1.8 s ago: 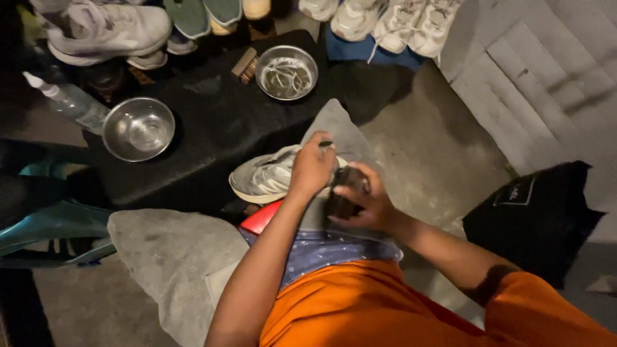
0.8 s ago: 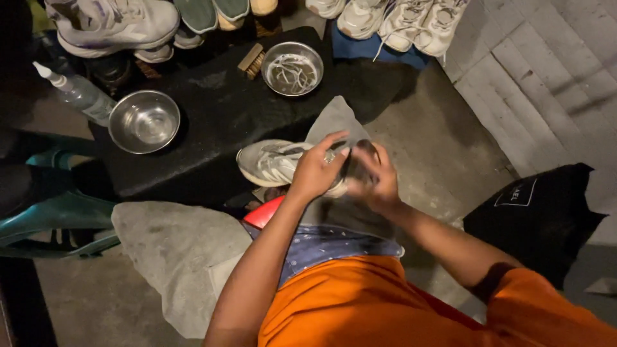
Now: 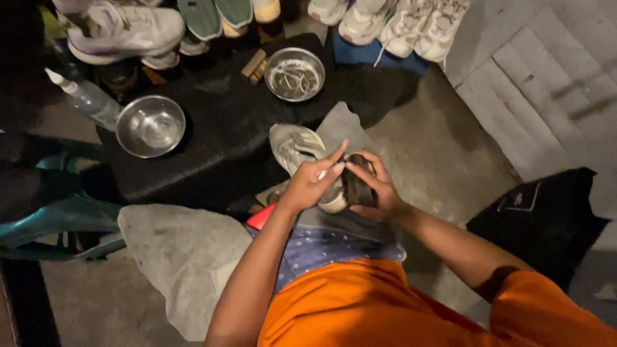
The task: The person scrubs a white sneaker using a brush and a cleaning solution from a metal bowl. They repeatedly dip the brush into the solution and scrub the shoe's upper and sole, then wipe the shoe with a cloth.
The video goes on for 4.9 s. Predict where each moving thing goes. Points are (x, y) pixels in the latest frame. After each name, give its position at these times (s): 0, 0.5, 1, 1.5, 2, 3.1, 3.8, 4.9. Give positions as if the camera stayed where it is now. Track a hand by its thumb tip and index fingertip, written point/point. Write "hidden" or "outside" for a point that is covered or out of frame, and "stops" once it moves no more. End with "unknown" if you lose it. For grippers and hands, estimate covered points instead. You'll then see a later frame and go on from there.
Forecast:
white and grey sneaker with cream sole: (306, 162) (304, 164) (308, 167) (306, 166) (306, 167) (297, 178) (293, 179) (291, 181)
large dark scrubbing brush: (359, 180) (357, 195) (357, 173) (367, 180) (363, 189) (361, 198) (368, 168) (347, 202)
left hand: (342, 165)/(347, 147) (340, 171)/(343, 155) (344, 170)/(348, 147) (343, 184)/(344, 146) (324, 193)/(336, 154) (351, 165)/(332, 128) (347, 157)/(351, 145) (337, 153)/(340, 131)
right hand: (348, 213)/(349, 163) (347, 228)/(348, 179) (356, 188)/(357, 151) (362, 193)/(368, 155) (353, 211)/(363, 165) (342, 223)/(362, 168) (352, 183)/(365, 150) (334, 230)/(332, 202)

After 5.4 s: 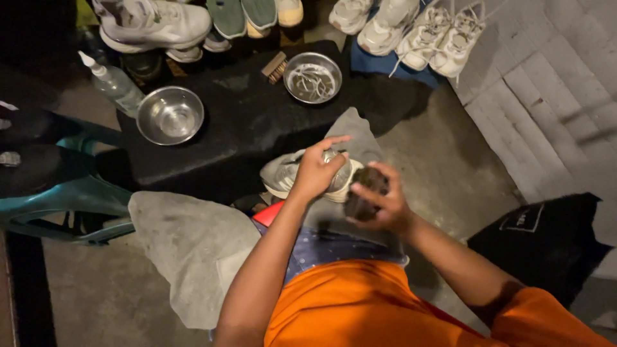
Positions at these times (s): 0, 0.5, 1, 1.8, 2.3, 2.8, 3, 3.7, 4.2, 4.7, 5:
white and grey sneaker with cream sole: (304, 176) (305, 124) (291, 116) (337, 151) (340, 145) (339, 156) (327, 155) (280, 150) (276, 149) stops
large dark scrubbing brush: (365, 194) (359, 119) (332, 102) (382, 119) (347, 178) (383, 156) (386, 179) (342, 165) (335, 159) (338, 149) (336, 133)
left hand: (347, 154)/(350, 135) (303, 97)/(290, 79) (298, 89)/(281, 66) (332, 104)/(323, 102) (343, 123)/(329, 118) (353, 139)/(341, 130) (362, 149)/(347, 140) (314, 160)/(307, 132) (308, 149)/(307, 128) (301, 144)/(302, 136) (301, 144)/(301, 136)
right hand: (347, 222)/(356, 186) (349, 138)/(363, 90) (316, 136)/(336, 68) (376, 182)/(359, 91) (358, 222)/(328, 184) (362, 204)/(353, 145) (363, 227)/(363, 169) (326, 211)/(324, 155) (319, 194)/(316, 135) (314, 183)/(330, 119) (320, 138)/(328, 103)

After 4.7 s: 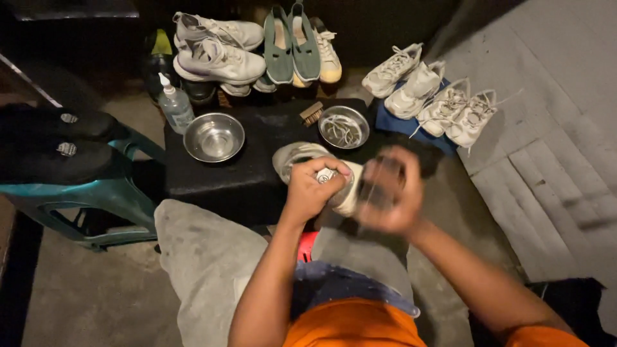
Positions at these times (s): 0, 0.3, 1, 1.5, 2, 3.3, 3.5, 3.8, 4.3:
white and grey sneaker with cream sole: (320, 175) (320, 177) (314, 171) (323, 175) (335, 172) (338, 173) (330, 167) (339, 171) (340, 176)
large dark scrubbing brush: (380, 185) (377, 172) (361, 199) (371, 195) (387, 163) (393, 201) (389, 187) (391, 191) (384, 173)
left hand: (345, 176)/(348, 169) (344, 176)/(345, 169) (343, 174)/(343, 167) (349, 179)/(336, 174) (356, 183)/(345, 180) (335, 173)/(315, 173) (348, 182)/(331, 178) (357, 195)/(348, 187) (355, 184)/(343, 179)
right hand: (353, 211)/(376, 158) (362, 173)/(374, 146) (340, 225)/(348, 189) (348, 231)/(355, 186) (377, 166)/(375, 144) (363, 235)/(385, 184) (374, 223)/(376, 169) (383, 240)/(371, 181) (370, 186)/(374, 150)

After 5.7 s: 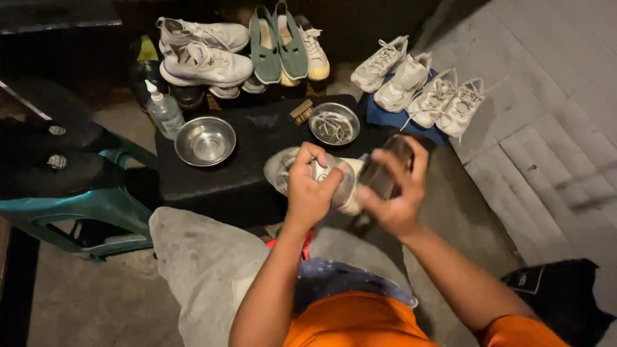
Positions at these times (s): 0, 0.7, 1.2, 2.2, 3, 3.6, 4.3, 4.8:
white and grey sneaker with cream sole: (318, 178) (315, 179) (316, 176) (333, 168) (329, 168) (336, 170) (342, 169) (351, 175)
large dark scrubbing brush: (384, 173) (378, 184) (365, 205) (399, 148) (377, 215) (389, 197) (401, 224) (394, 174)
left hand: (339, 166)/(322, 164) (339, 167)/(323, 166) (339, 166)/(324, 164) (337, 180)/(319, 178) (351, 202)/(349, 179) (362, 203)/(367, 179) (373, 211)/(378, 184) (354, 206)/(355, 194)
right hand: (358, 193)/(375, 157) (345, 214)/(361, 174) (344, 236)/(350, 197) (429, 135)/(396, 127) (368, 269)/(359, 211) (375, 233)/(370, 182) (382, 264)/(384, 216) (394, 170)/(388, 149)

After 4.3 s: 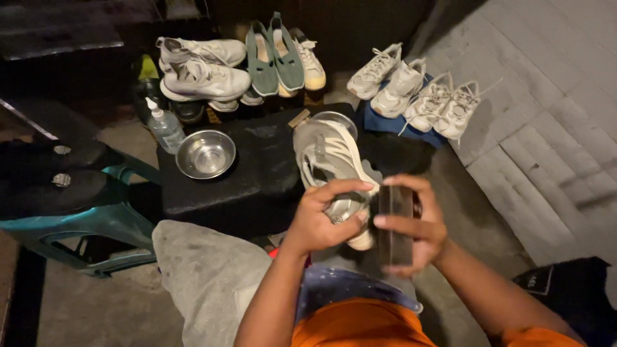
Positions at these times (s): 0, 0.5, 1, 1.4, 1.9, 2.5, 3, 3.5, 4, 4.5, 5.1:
white and grey sneaker with cream sole: (334, 175) (342, 181) (355, 166) (345, 161) (337, 164) (334, 161) (338, 189) (337, 198) (304, 202) (309, 208) (305, 210)
large dark scrubbing brush: (395, 227) (387, 177) (409, 183) (392, 189) (366, 189) (385, 182) (404, 184) (399, 184) (370, 209) (374, 201) (353, 225)
left hand: (366, 215)/(369, 188) (347, 212)/(347, 200) (362, 236)/(373, 187) (363, 201)/(361, 188) (342, 192)/(346, 170) (344, 175)/(332, 150) (352, 178)/(322, 145) (365, 177)/(356, 154) (347, 181)/(346, 157) (338, 173)/(337, 156) (339, 174)/(335, 154)
right hand: (378, 268)/(378, 220) (387, 173)/(381, 153) (445, 190)/(411, 164) (412, 208)/(399, 178) (349, 218)/(347, 179) (367, 206)/(373, 170) (406, 199)/(413, 168) (406, 178)/(411, 166) (348, 244)/(358, 200) (344, 228)/(358, 193) (342, 260)/(337, 227)

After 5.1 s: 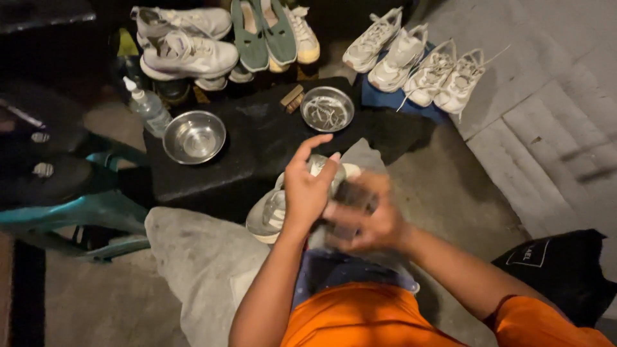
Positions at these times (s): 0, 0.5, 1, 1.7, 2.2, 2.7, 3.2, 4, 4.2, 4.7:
white and grey sneaker with cream sole: (299, 198) (317, 193) (304, 191) (331, 167) (323, 165) (352, 188) (371, 187) (351, 195) (347, 190) (347, 171)
large dark scrubbing brush: (349, 212) (381, 148) (363, 202) (426, 154) (385, 212) (403, 156) (415, 160) (339, 108) (326, 109) (321, 116)
left hand: (334, 158)/(330, 137) (331, 155)/(326, 144) (330, 154)/(323, 150) (343, 175)/(339, 171) (351, 183)/(347, 182) (374, 160)/(347, 141) (396, 163)/(392, 141) (367, 158)/(359, 140) (364, 159)/(353, 138) (361, 138)/(349, 121)
right hand: (338, 248)/(333, 214) (364, 168)/(377, 127) (342, 239)/(342, 206) (465, 164)/(422, 126) (377, 243)/(361, 214) (429, 154)/(405, 133) (432, 150)/(409, 144) (331, 126)/(333, 89) (329, 132)/(319, 87) (339, 129)/(308, 104)

